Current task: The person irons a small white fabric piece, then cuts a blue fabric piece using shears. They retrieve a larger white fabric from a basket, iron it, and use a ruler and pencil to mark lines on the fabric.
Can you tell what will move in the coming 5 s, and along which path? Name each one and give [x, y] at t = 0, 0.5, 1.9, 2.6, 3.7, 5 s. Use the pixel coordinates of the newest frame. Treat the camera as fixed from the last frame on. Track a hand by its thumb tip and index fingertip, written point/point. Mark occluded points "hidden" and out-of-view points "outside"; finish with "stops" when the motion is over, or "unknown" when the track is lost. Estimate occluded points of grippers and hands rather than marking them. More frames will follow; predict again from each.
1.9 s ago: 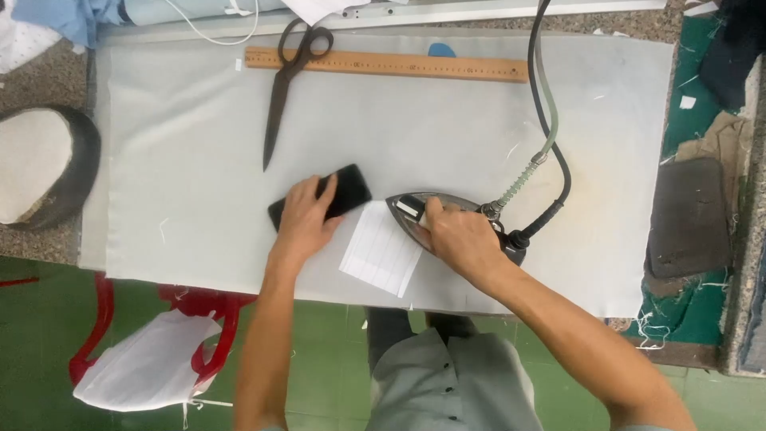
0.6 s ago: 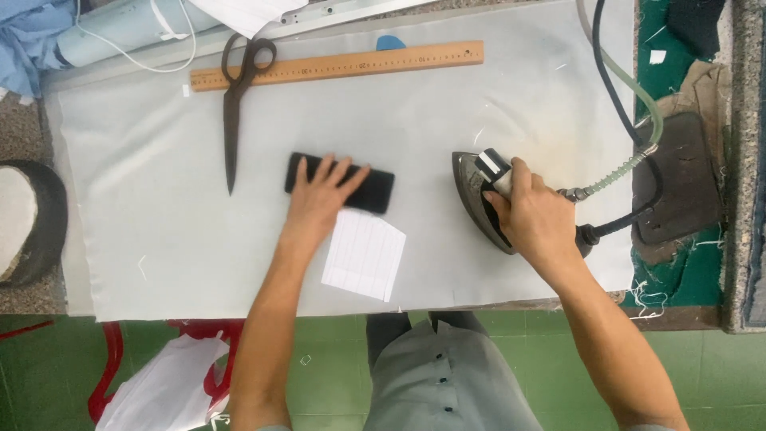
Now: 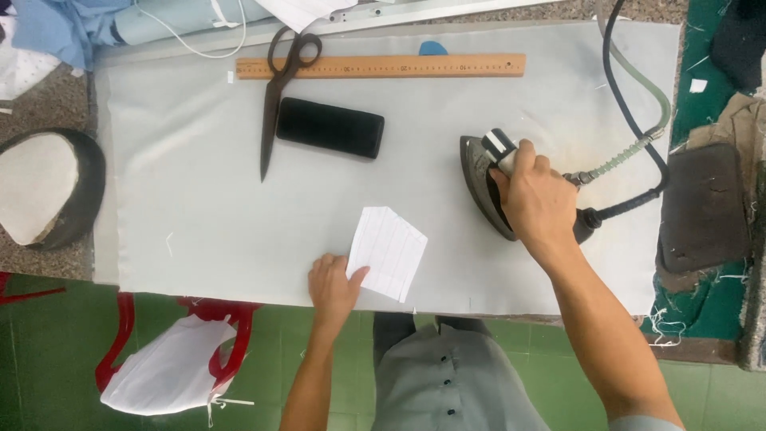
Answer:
steam iron: [517, 189] [510, 179] [501, 177] [483, 230] [463, 268] [459, 257]
small white fabric pocket: [387, 253] [365, 256] [361, 247] stops
left hand: [367, 268]/[349, 274] [382, 225]/[376, 223] [391, 274]/[390, 235] [392, 278]/[395, 235] [393, 273]/[399, 233] [385, 264]/[385, 224]
right hand: [499, 178]/[528, 153] [429, 213]/[434, 196] [485, 164]/[518, 142] [499, 278]/[498, 238] [430, 274]/[449, 249] [424, 265]/[442, 240]

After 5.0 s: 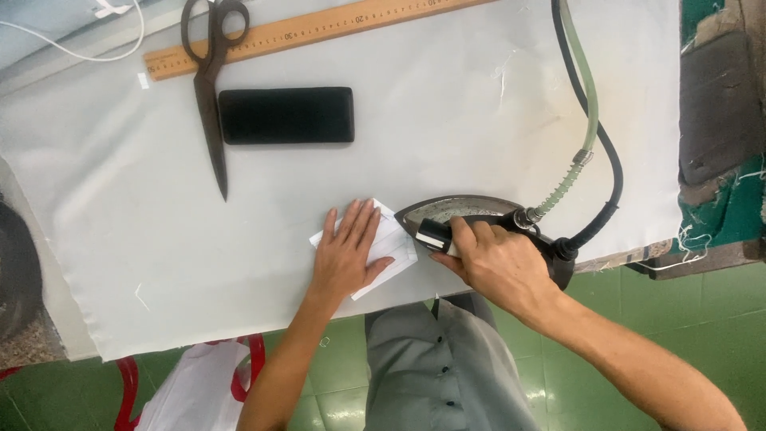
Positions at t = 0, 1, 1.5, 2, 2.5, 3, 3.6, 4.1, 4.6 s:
steam iron: [481, 237] [478, 235] [463, 227] [458, 221] [457, 221] [455, 222] [457, 230] stops
black rectangular pressing block: [286, 115] [286, 115] [286, 115] [290, 116] [266, 175] [266, 276] [265, 247] [267, 237] [267, 238]
left hand: [394, 257]/[383, 214] [397, 258]/[382, 210] [397, 256]/[380, 208] [336, 158]/[308, 114] [300, 181]/[255, 156] [292, 270]/[243, 270] [292, 249]/[247, 236] [294, 240]/[248, 223] [294, 240]/[248, 222]
right hand: [442, 254]/[457, 222] [439, 256]/[455, 220] [423, 245]/[439, 209] [417, 231]/[436, 205] [417, 232]/[426, 195] [424, 221]/[441, 212] [428, 234]/[444, 220] [432, 230]/[444, 218] [433, 227]/[445, 214]

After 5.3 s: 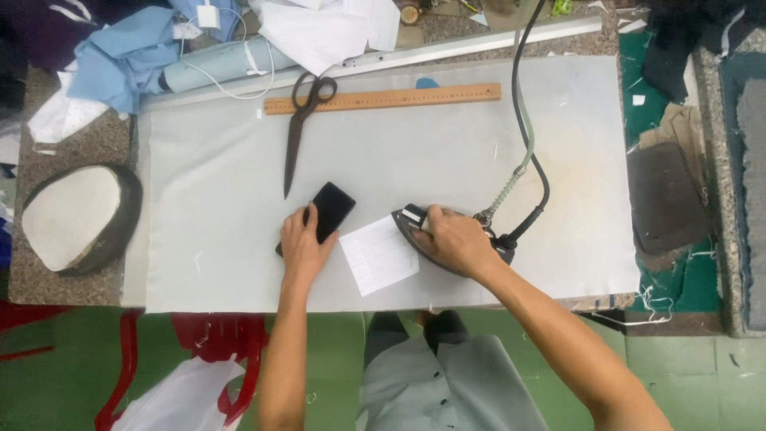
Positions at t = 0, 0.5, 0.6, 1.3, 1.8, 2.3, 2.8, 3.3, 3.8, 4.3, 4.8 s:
steam iron: [450, 237] [450, 236] [451, 235] [512, 236] [513, 222] [512, 220] [511, 197] stops
black rectangular pressing block: [317, 220] [339, 194] [341, 195] [397, 219] [397, 218] [359, 153] stops
small white fabric pocket: [379, 254] [379, 254] [379, 254] [379, 254] [379, 254] [379, 254] [382, 263] [376, 183] [388, 232] stops
left hand: [336, 232]/[313, 206] [351, 215]/[360, 175] [349, 216]/[363, 177] [391, 243]/[424, 214] [390, 241]/[422, 215] [361, 185]/[366, 169] [398, 247]/[396, 236] [354, 216]/[359, 207] [385, 282]/[380, 259] [386, 303]/[377, 265] [369, 266]/[353, 234]
right hand: [419, 238]/[436, 228] [428, 239]/[441, 229] [428, 239]/[441, 230] [487, 228]/[509, 216] [518, 253]/[518, 217] [493, 214]/[512, 186] [418, 252]/[422, 223] [398, 209]/[395, 206] [420, 266]/[412, 262] [423, 306]/[409, 265] [415, 297]/[409, 254]

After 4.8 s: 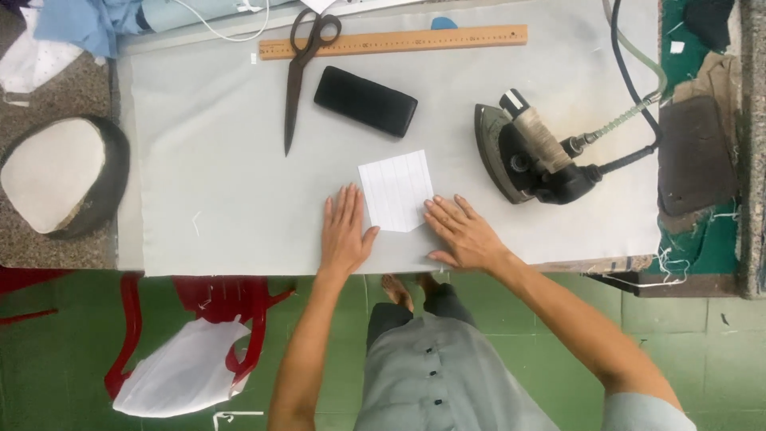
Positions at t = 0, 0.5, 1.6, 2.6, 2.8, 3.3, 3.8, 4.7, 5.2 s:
steam iron: [531, 152] [531, 152] [482, 175] [431, 220] [436, 221] [540, 180] [459, 166] [591, 198] [708, 166]
black rectangular pressing block: [365, 102] [365, 102] [365, 102] [368, 105] [361, 121] [415, 221] [346, 230] [464, 189] [623, 141]
left hand: [378, 226]/[361, 192] [385, 220]/[372, 190] [313, 211]/[279, 200] [380, 130]/[388, 89] [380, 140]/[373, 105] [429, 239]/[433, 211] [368, 246]/[358, 219] [469, 213]/[467, 183] [598, 172]/[610, 137]
right hand: [426, 257]/[421, 213] [421, 263]/[416, 222] [454, 178]/[469, 149] [401, 247]/[410, 227] [409, 248]/[418, 229] [516, 172]/[536, 154] [425, 176]/[441, 153] [567, 184]/[585, 186] [725, 124]/[742, 139]

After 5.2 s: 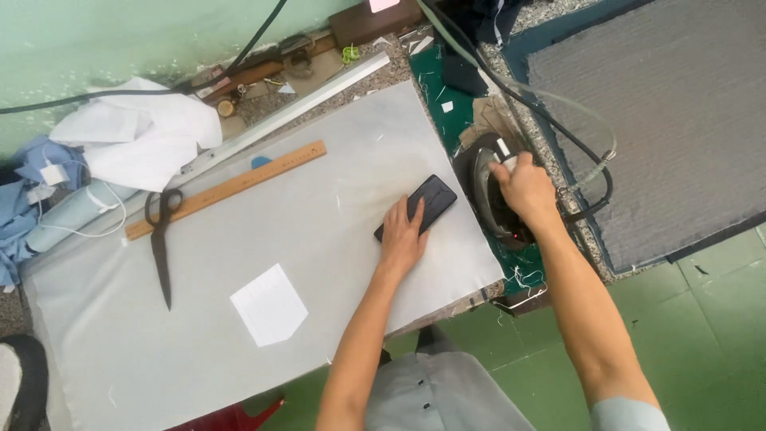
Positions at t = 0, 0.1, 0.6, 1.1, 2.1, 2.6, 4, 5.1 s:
black rectangular pressing block: [415, 210] [414, 208] [349, 219] [361, 203] stops
small white fabric pocket: [269, 305] [269, 305] [269, 305] [279, 305] outside outside hidden hidden
large crumpled white cloth: [141, 132] [141, 132] [141, 132] [141, 132] hidden hidden [171, 133] [48, 280]
white fabric scrap: hidden hidden hidden hidden hidden hidden [204, 116] [159, 119]
left hand: [426, 231]/[421, 201] [426, 229]/[420, 201] [364, 237]/[345, 215] [272, 294]/[265, 294] outside outside [128, 245]/[123, 238] [159, 282]/[140, 266]
right hand: [491, 165]/[519, 167] [491, 154]/[516, 156] [421, 240]/[420, 210] [285, 327]/[277, 295] outside outside [173, 151]/[168, 142] [185, 146]/[201, 144]

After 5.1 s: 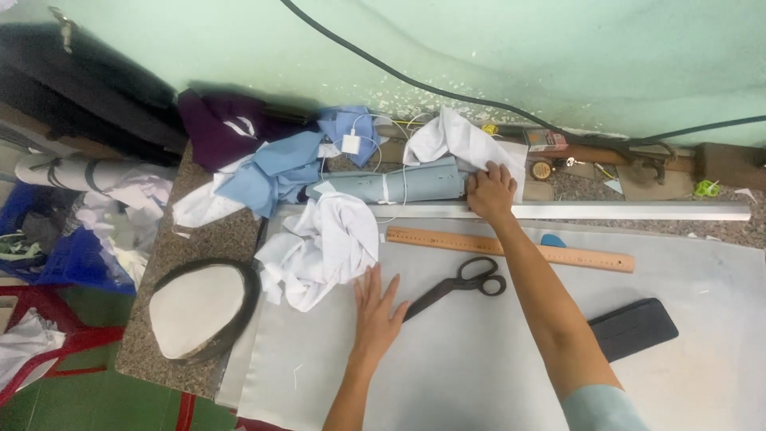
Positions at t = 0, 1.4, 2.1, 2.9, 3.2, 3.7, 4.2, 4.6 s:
black rectangular pressing block: [628, 330] [628, 330] [628, 330] [628, 330] [625, 312] stops
light blue fabric piece: [270, 174] [270, 174] [270, 174] [270, 174] [270, 174] [400, 297] [414, 321] [426, 267]
white dotted fabric scrap: [206, 204] [206, 204] [206, 204] [502, 345] [514, 327] [514, 327] [504, 326] [466, 283]
white fabric scrap: [461, 141] [405, 145] [419, 225] [419, 225] [419, 225] [419, 225] [419, 225] hidden
white charging cable: [401, 204] [401, 204] [399, 183] [466, 427] [466, 427] [466, 427] [466, 427] [403, 369]
left hand: [408, 302]/[398, 276] [341, 299]/[337, 279] [357, 270]/[341, 243] [344, 282]/[341, 259] [346, 325]/[341, 322] [407, 340]/[406, 341] [450, 296]/[465, 283] [425, 208]/[427, 211]
right hand: [472, 177]/[476, 178] [399, 166]/[414, 137] [338, 152]/[343, 152] [551, 357]/[555, 336] [583, 313]/[610, 297] [441, 296]/[446, 285] [484, 300]/[499, 287] [472, 322]/[479, 316]

